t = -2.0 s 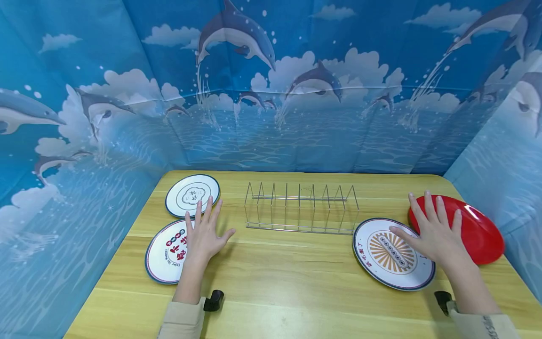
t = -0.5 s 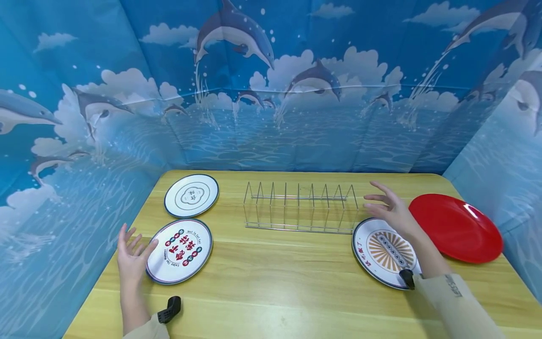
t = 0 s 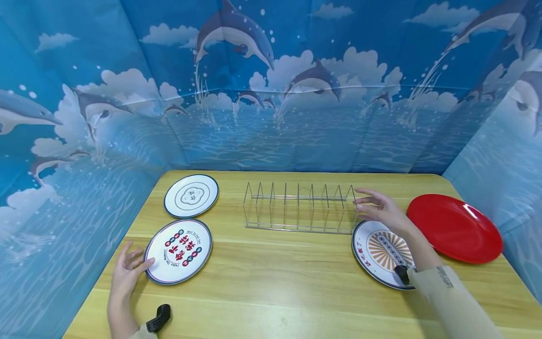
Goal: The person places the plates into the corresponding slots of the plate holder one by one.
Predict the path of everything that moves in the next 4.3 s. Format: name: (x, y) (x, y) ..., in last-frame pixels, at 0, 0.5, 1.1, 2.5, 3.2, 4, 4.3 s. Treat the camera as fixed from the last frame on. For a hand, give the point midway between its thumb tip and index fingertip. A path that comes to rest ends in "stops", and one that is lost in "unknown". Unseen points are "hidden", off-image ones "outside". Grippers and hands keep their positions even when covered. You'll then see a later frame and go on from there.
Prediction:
white plate with red characters and colored circles: (179, 250) (179, 251) (179, 250) (203, 201) (287, 178) (326, 184) (331, 187)
left hand: (151, 249) (163, 256) (161, 250) (185, 201) (275, 170) (328, 170) (339, 172)

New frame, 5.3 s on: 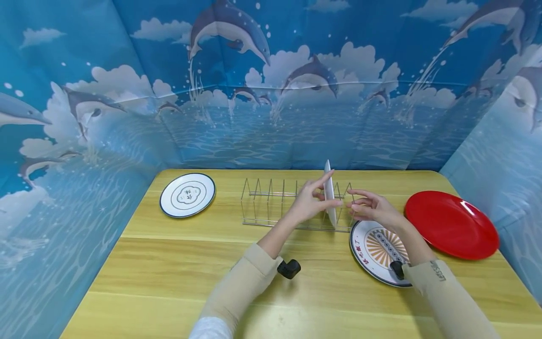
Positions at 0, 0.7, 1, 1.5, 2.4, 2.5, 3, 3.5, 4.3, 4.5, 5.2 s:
white plate with dark flower outline: (188, 195) (188, 195) (188, 195) (188, 195) (187, 194) (187, 194) (190, 196) (193, 197) (193, 175) (202, 161) (282, 170)
left hand: (343, 184) (243, 166) (205, 182) (177, 206) (186, 208) (185, 209) (183, 210) (182, 207) (180, 181) (188, 169) (272, 169)

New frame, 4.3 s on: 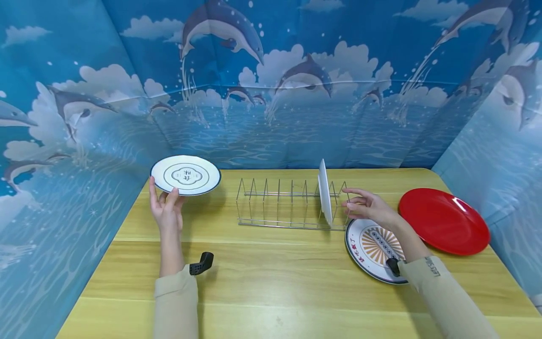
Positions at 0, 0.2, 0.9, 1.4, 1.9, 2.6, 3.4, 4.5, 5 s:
white plate with dark flower outline: (186, 176) (196, 162) (277, 170) (302, 182) (311, 188) stops
left hand: (173, 182) (182, 170) (267, 169) (302, 176) (322, 183) (325, 188) (349, 234) (364, 242) (363, 244)
right hand: (353, 198) (353, 198) (354, 199) (353, 198) (353, 198) (353, 198) (408, 204) (430, 245) (422, 247)

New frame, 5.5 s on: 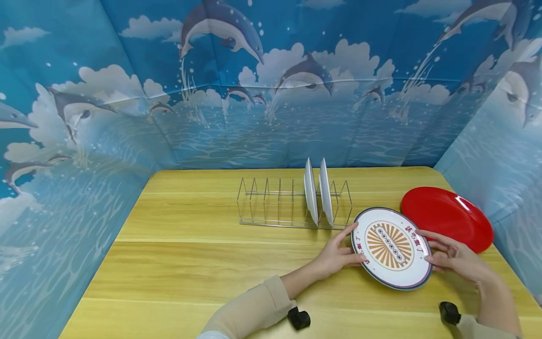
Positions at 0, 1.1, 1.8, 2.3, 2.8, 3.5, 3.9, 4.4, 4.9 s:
white plate with orange sunburst: (391, 248) (361, 181) (266, 152) (274, 174) (289, 180) (297, 190) stops
left hand: (369, 240) (336, 181) (251, 159) (266, 174) (290, 178) (307, 186) (306, 186) (315, 176) (377, 186)
right hand: (428, 243) (391, 201) (357, 201) (356, 200) (356, 200) (357, 200) (356, 201) (400, 194) (475, 203)

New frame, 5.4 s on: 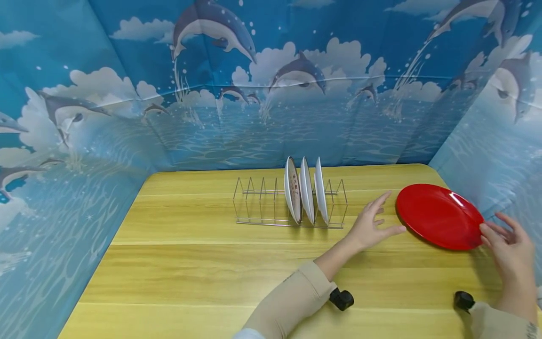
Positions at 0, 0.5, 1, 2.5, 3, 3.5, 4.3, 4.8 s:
red plate: (441, 217) (441, 217) (437, 216) (418, 218) (413, 206) (381, 169) (275, 135) (243, 153)
left hand: (405, 209) (398, 217) (397, 221) (392, 214) (389, 199) (362, 172) (254, 144) (225, 157)
right hand: (495, 217) (491, 224) (481, 231) (463, 225) (458, 216) (410, 199) (350, 197) (351, 197)

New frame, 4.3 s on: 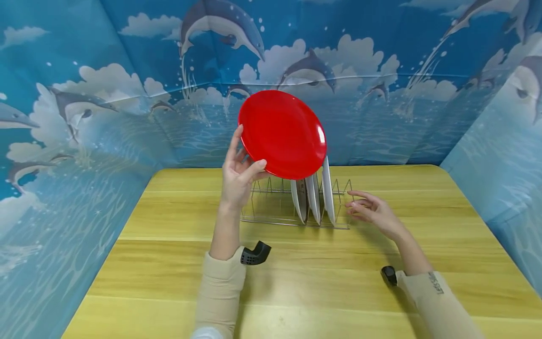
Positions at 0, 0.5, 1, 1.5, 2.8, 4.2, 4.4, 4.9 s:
red plate: (282, 135) (249, 152) (262, 169) (275, 173) (286, 185) (281, 182) stops
left hand: (261, 143) (232, 156) (252, 165) (271, 168) (293, 183) (255, 192) (256, 185) (254, 175)
right hand: (358, 199) (359, 198) (360, 198) (359, 199) (359, 199) (357, 186) (357, 194) (352, 206)

